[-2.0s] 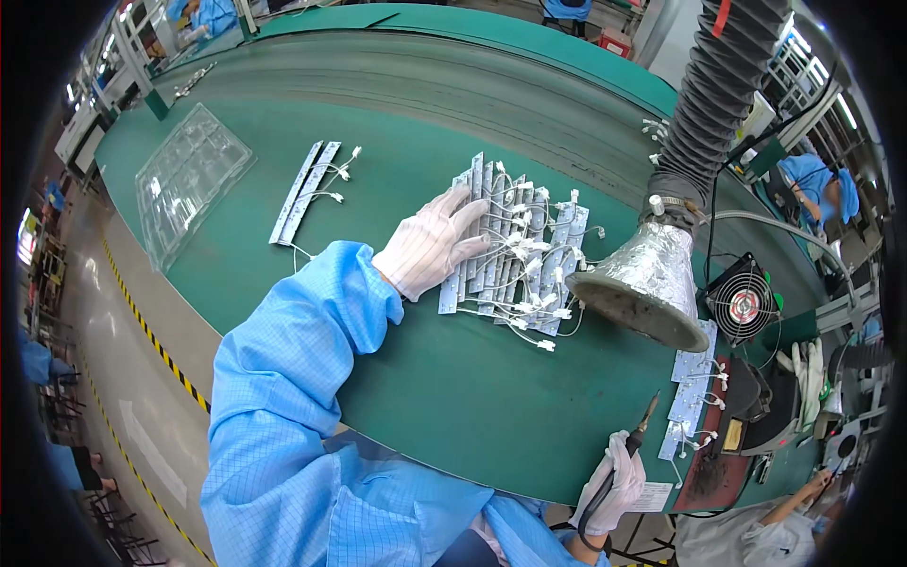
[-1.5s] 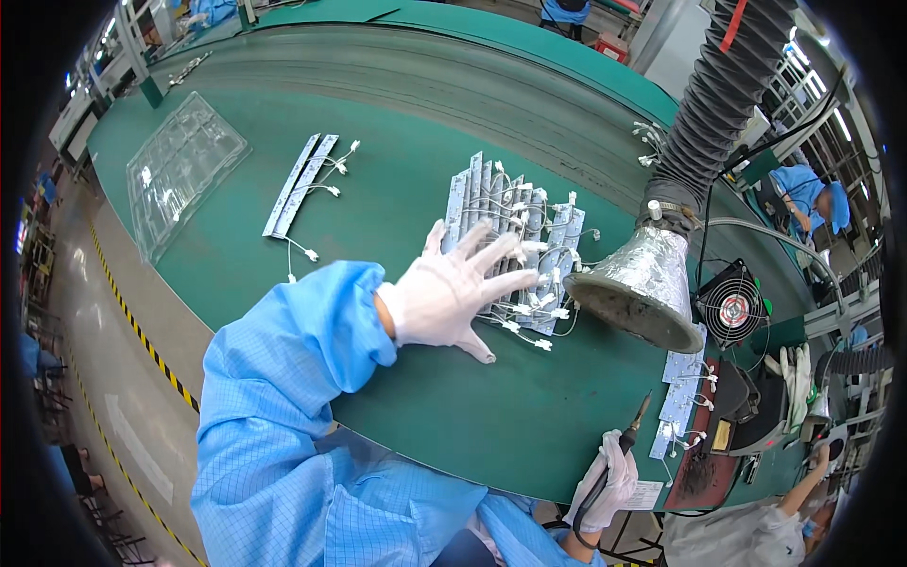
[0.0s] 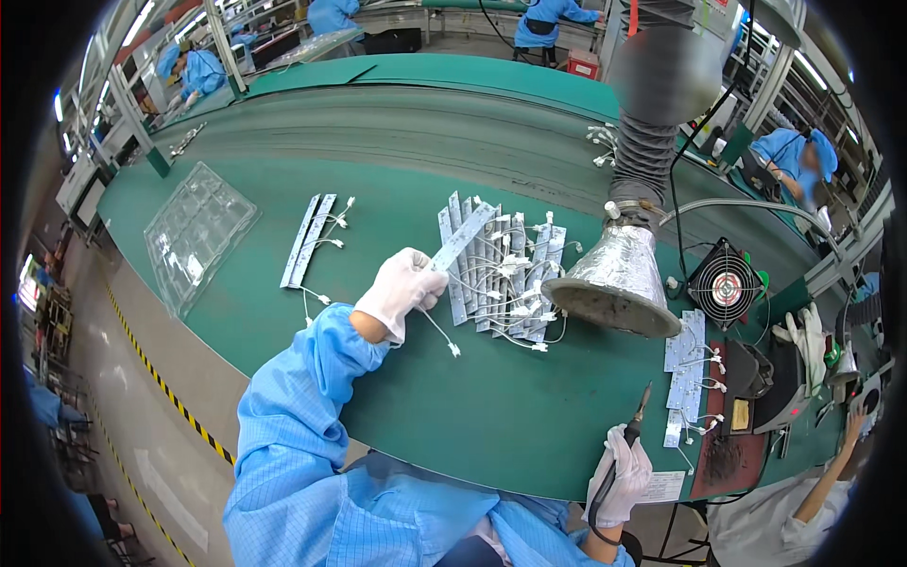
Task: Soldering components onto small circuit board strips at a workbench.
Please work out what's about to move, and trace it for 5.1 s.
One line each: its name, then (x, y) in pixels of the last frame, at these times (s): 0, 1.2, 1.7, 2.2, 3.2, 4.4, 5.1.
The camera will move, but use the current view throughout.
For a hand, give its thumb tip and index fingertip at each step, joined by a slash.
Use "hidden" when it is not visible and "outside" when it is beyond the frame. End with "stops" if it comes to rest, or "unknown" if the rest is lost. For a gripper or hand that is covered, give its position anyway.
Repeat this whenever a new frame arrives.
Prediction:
soldering iron: (628, 442) (568, 465) (557, 461) (559, 461) (580, 462) (562, 468) (566, 469)
LED circuit strip with white wires: (448, 252) (532, 385) (531, 387) (531, 387) (511, 407) stops
left hand: (448, 278)/(436, 276) (514, 403)/(511, 394) (517, 405)/(510, 397) (514, 403)/(509, 395) (483, 428)/(477, 392) (519, 417)/(510, 397) (513, 420)/(505, 396)
right hand: (615, 446)/(619, 435) (562, 464)/(579, 452) (553, 464)/(567, 451) (553, 465)/(566, 454) (575, 470)/(587, 455) (557, 473)/(571, 464) (565, 473)/(576, 463)

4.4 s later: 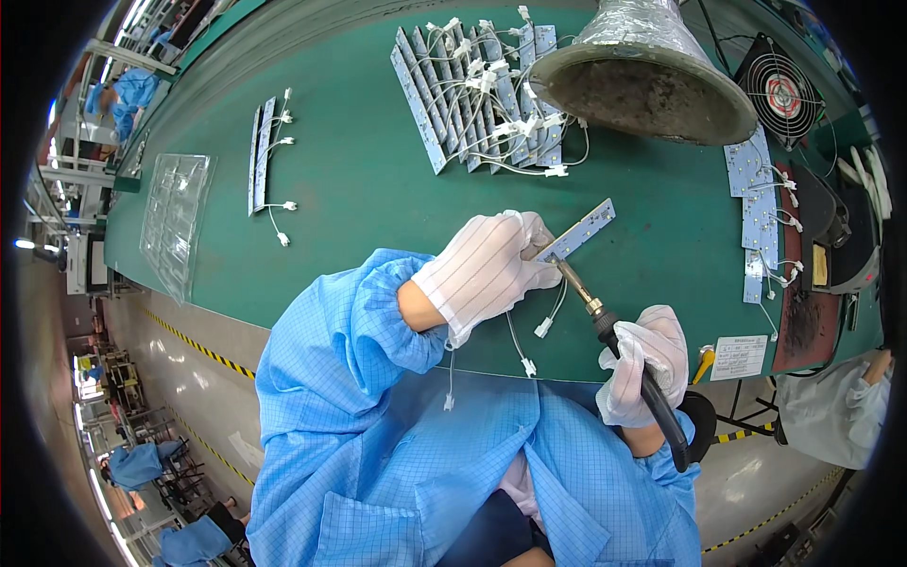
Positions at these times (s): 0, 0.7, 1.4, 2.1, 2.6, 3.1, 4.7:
soldering iron: (619, 347) (625, 347) (653, 342) (637, 341) (632, 342) (638, 344) (657, 319)
LED circuit strip with white wires: (536, 264) (531, 263) (497, 285) (506, 285) (506, 285) (505, 284) (249, 160)
left hand: (552, 278)/(536, 253) (545, 284)/(530, 253) (522, 313)/(498, 246) (562, 272)/(553, 247) (560, 268)/(547, 244) (553, 268)/(546, 245) (266, 157)/(254, 163)
right hand: (614, 354)/(630, 342) (625, 352)/(637, 339) (656, 349)/(660, 331) (637, 353)/(649, 340) (630, 350)/(639, 334) (633, 350)/(648, 334) (663, 315)/(658, 316)

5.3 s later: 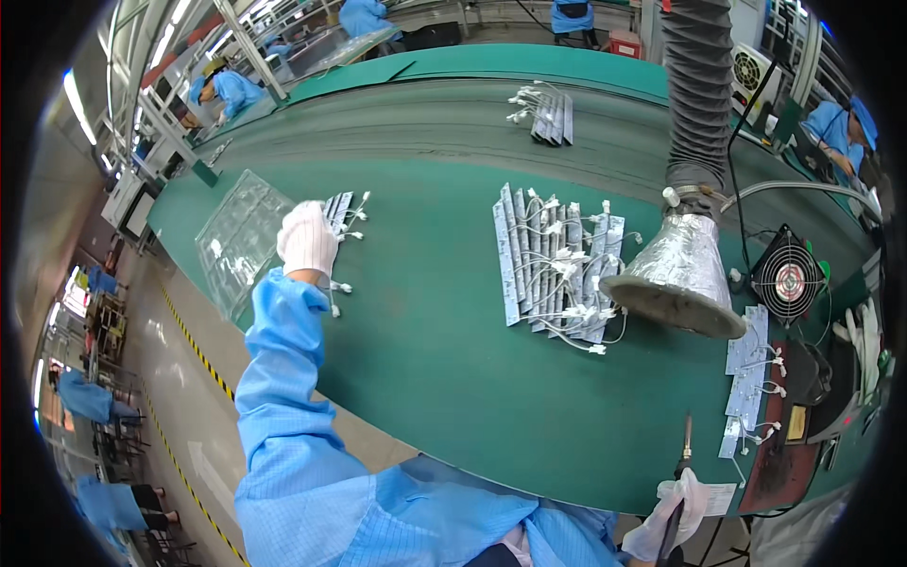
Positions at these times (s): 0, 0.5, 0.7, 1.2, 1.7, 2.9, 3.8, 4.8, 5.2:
soldering iron: (682, 479) (685, 474) (691, 459) (687, 459) (680, 469) (674, 479) (670, 485) (673, 482) (683, 480)
bunch of wired circuit strips: (548, 115) (548, 115) (555, 113) (530, 103) (415, 237) (469, 272) (493, 277) (486, 258) hidden
left hand: (332, 218)/(327, 212) (539, 145)/(514, 141) (557, 136)/(518, 113) (536, 139)/(516, 130) (369, 279)/(394, 238) (448, 256)/(476, 232) (463, 237)/(476, 214) (472, 266)/(444, 248) (499, 285)/(475, 299)
right hand: (675, 490)/(684, 476) (669, 478)/(683, 468) (672, 472)/(689, 459) (669, 473)/(687, 459) (666, 479)/(682, 467) (668, 476)/(680, 465) (666, 480)/(679, 470) (670, 480)/(680, 471) (677, 482)/(690, 468)

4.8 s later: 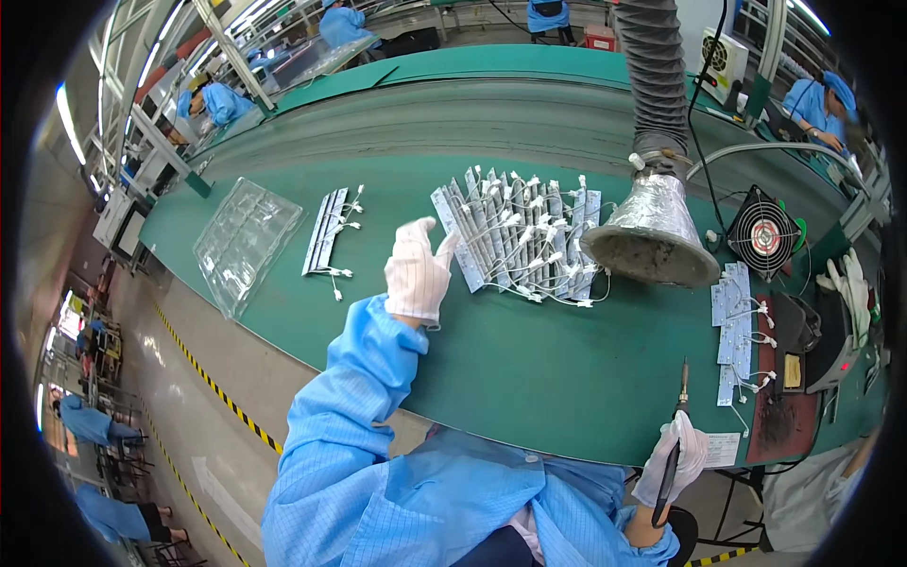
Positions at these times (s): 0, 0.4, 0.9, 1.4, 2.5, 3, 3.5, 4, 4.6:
soldering iron: (677, 432) (688, 429) (679, 424) (685, 424) (606, 428) (606, 430) (600, 430) (624, 426) (608, 430)
LED circuit strip with white wires: (456, 240) (460, 230) (459, 191) (549, 364) (580, 355) (575, 353) (577, 352) (559, 369) (556, 368)
left hand: (463, 242)/(436, 229) (489, 258)/(468, 274) (459, 243)/(457, 232) (526, 383)/(536, 369) (558, 369)/(573, 348) (558, 367)/(567, 353) (558, 366)/(565, 355) (566, 378)/(556, 356) (565, 377)/(556, 362)
right hand: (674, 431)/(683, 420) (682, 431)/(692, 417) (678, 427)/(684, 412) (676, 427)/(690, 408) (597, 432)/(612, 414) (601, 433)/(614, 415) (593, 432)/(607, 415) (622, 436)/(632, 417) (601, 437)/(613, 417)

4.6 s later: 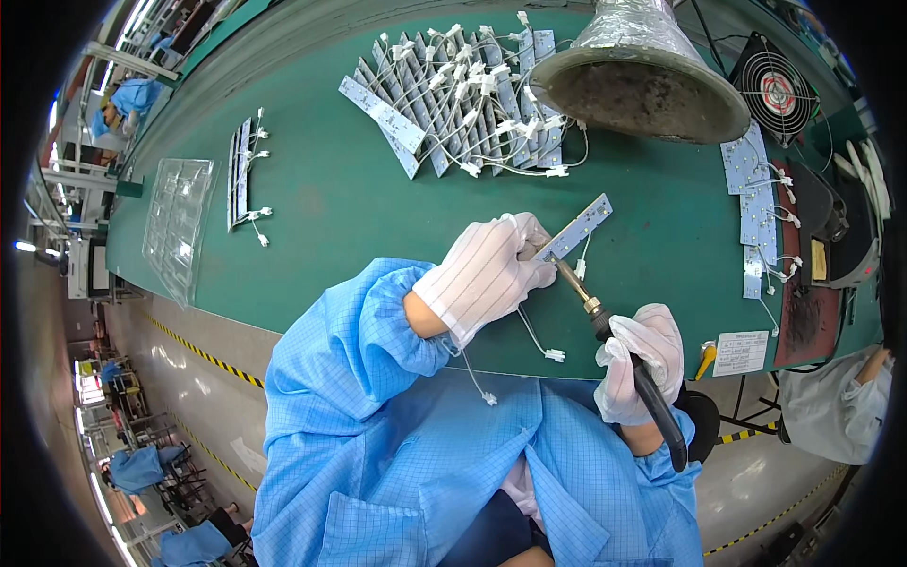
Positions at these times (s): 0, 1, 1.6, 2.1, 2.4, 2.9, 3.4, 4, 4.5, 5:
soldering iron: (616, 344) (618, 346) (648, 340) (633, 343) (629, 341) (618, 342) (629, 345) (644, 342) (651, 331) (644, 315)
LED circuit strip with white wires: (536, 261) (534, 257) (491, 285) (504, 287) (503, 286) (499, 285) (501, 284) (490, 284) (342, 234) (233, 179)
left hand: (548, 273)/(535, 252) (544, 271)/(531, 248) (518, 308)/(494, 254) (561, 270)/(549, 248) (560, 271)/(548, 249) (555, 268)/(543, 246) (554, 268)/(545, 243) (536, 263)/(523, 213) (340, 245)/(336, 212) (230, 184)/(232, 181)
right hand: (608, 353)/(620, 329) (609, 354)/(620, 329) (639, 348)/(655, 326) (625, 355)/(640, 332) (626, 356)/(636, 326) (609, 347)/(625, 328) (628, 352)/(637, 325) (629, 344)/(643, 328) (648, 330)/(646, 320) (639, 322)/(644, 308)

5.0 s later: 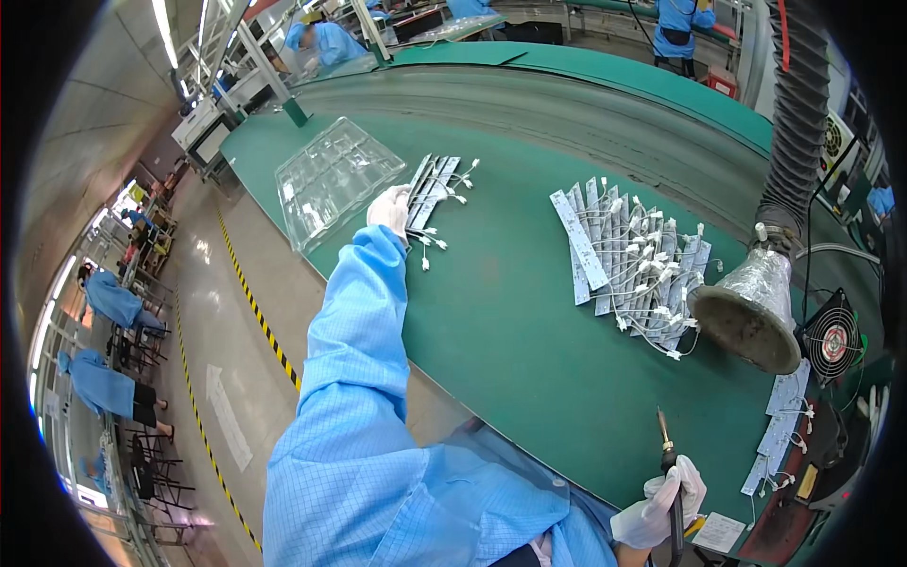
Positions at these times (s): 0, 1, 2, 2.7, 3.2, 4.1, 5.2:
soldering iron: (672, 475) (670, 482) (681, 484) (652, 487) (649, 489) (644, 489) (651, 492)
LED circuit strip with white wires: (578, 238) (582, 239) (528, 190) (650, 407) (652, 408) (647, 403) (623, 412)
left hand: (409, 191)/(410, 188) (602, 253)/(565, 217) (504, 241)/(524, 244) (625, 417)/(640, 395) (624, 416)/(638, 399) (622, 412)/(634, 390) (625, 424)/(620, 407)
right hand: (666, 479)/(675, 470) (665, 475)/(673, 466) (677, 479)/(682, 468) (649, 492)/(663, 481) (642, 491)/(657, 478) (637, 489)/(653, 476) (643, 495)/(659, 483)

